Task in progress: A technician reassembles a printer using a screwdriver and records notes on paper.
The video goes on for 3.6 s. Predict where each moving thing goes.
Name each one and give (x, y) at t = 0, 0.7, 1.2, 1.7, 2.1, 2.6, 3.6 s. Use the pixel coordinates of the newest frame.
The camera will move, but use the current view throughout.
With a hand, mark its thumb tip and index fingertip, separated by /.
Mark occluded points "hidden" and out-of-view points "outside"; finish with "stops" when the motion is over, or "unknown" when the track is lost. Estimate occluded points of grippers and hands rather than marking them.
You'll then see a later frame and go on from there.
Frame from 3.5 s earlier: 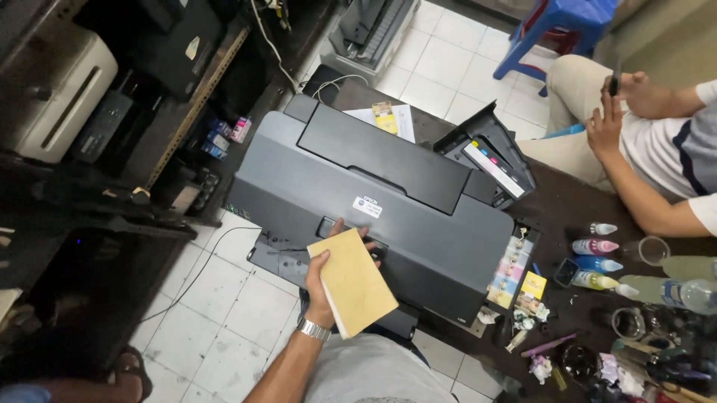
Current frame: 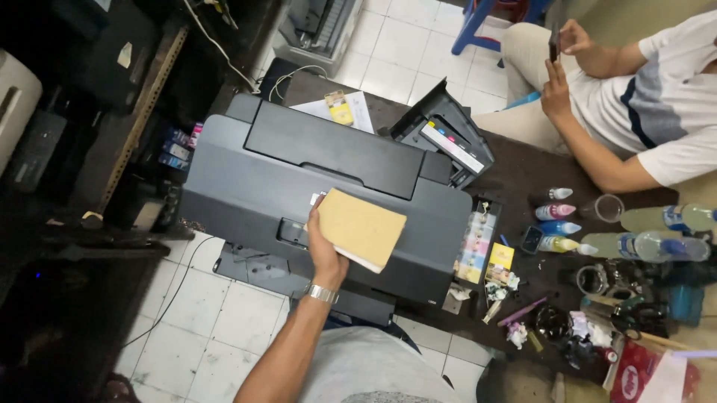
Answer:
yellow-covered receipt book: (361, 228) (365, 251) (365, 239) (289, 242) (340, 228) (316, 203) (332, 236)
purple pen: hidden (410, 267) (389, 301) (364, 298) (343, 296) (343, 279) (306, 285)
left hand: (317, 211)/(323, 195) (339, 224)/(347, 215) (282, 269)/(312, 206) (255, 291)/(312, 238) (298, 267)/(314, 205) (308, 222)/(313, 206) (130, 197)/(149, 192)
right hand: (675, 327)/(675, 325) (380, 265)/(392, 250) (419, 245)/(410, 255) unknown

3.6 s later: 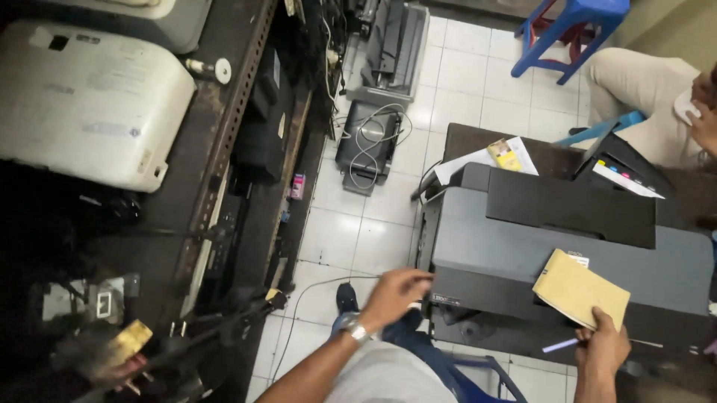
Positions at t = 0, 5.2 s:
small black printer with coiled cable: (370, 139) (383, 152)
left hand: (428, 287)/(433, 277) (391, 201)/(398, 194)

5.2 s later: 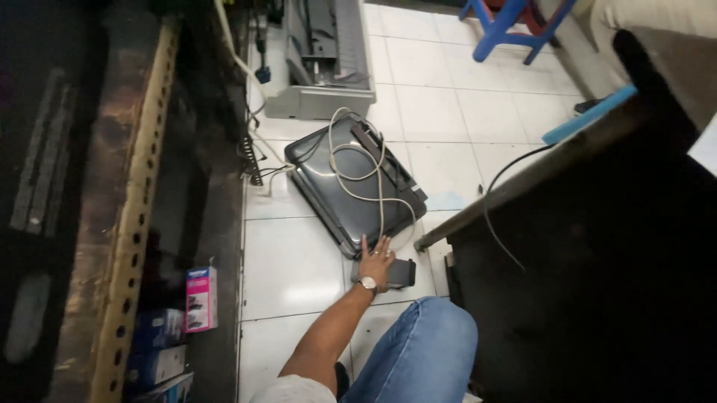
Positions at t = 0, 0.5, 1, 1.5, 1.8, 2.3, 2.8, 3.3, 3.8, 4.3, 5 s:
small black printer with coiled cable: (354, 184) (353, 168) (376, 139) stops
left hand: (386, 270)/(394, 252) (363, 260)/(370, 238) (432, 305)/(413, 307) (711, 234)/(629, 206) unknown

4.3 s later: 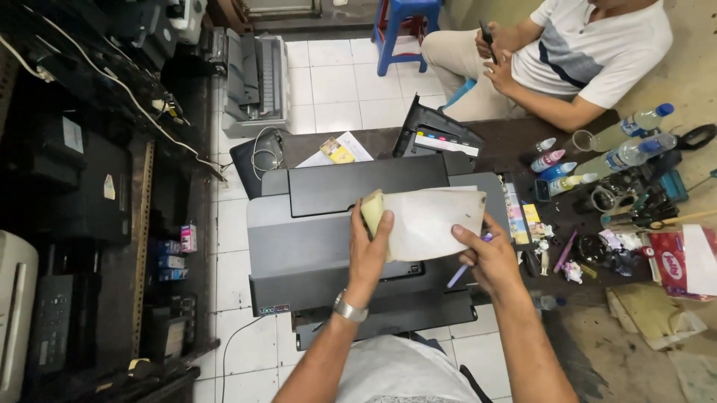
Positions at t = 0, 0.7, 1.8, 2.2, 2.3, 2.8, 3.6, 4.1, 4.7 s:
yellow-covered receipt book: (417, 224) (390, 228) stops
purple pen: (468, 263) (506, 277) (506, 284) (440, 278) (437, 279) (440, 247) (433, 247) stops
purple pen cap: (487, 237) hidden hidden hidden hidden (461, 222) (381, 223) (387, 225) (394, 227)
white backing card: (435, 224) (470, 227) (474, 226) hidden hidden hidden hidden hidden hidden
left hand: (393, 212)/(361, 197) (367, 226)/(364, 192) (387, 232)/(385, 233) (379, 230)/(389, 219) (372, 230)/(384, 211) (391, 232)/(394, 220) (379, 224)/(376, 229) (384, 220)/(384, 219) (404, 227)/(385, 220)
right hand: (453, 226)/(460, 212) (486, 231)/(499, 228) (498, 241)/(508, 237) (425, 240)/(431, 231) (421, 244)/(425, 232) (459, 217)/(454, 211) (401, 234)/(404, 251) (429, 248)/(431, 225) (422, 225)/(423, 217)

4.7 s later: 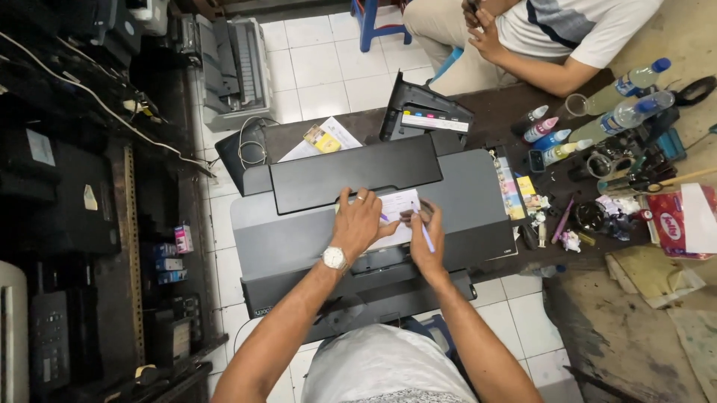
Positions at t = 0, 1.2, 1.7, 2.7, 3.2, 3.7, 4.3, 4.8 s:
purple pen: (426, 233) (437, 214) (432, 212) (436, 211) (437, 209) (440, 209) stops
right hand: (413, 213)/(414, 204) (415, 205)/(418, 204) (414, 203)/(416, 202) (415, 202)/(418, 201) (418, 202)/(420, 200) (420, 200)/(422, 199) stops

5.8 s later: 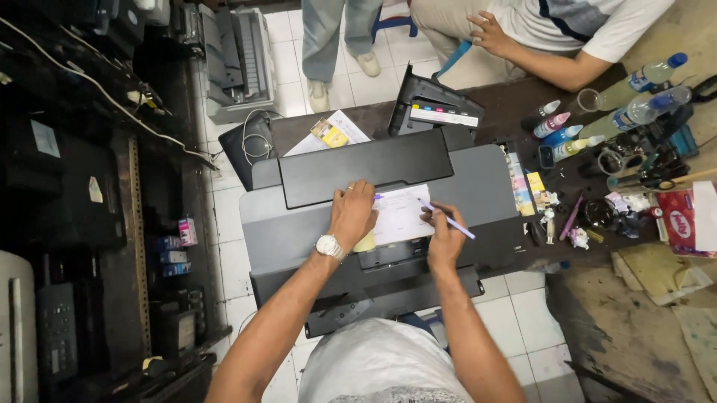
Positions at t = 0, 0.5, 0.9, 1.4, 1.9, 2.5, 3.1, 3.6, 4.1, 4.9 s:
purple pen cap: (378, 197) (400, 215) (397, 222) stops
left hand: (375, 211)/(370, 197) (384, 214)/(398, 204) (391, 223)/(400, 208) (392, 230)/(400, 208) (393, 229)/(398, 210) (393, 230)/(395, 211) (393, 230)/(397, 210) (396, 226)/(395, 210) stops

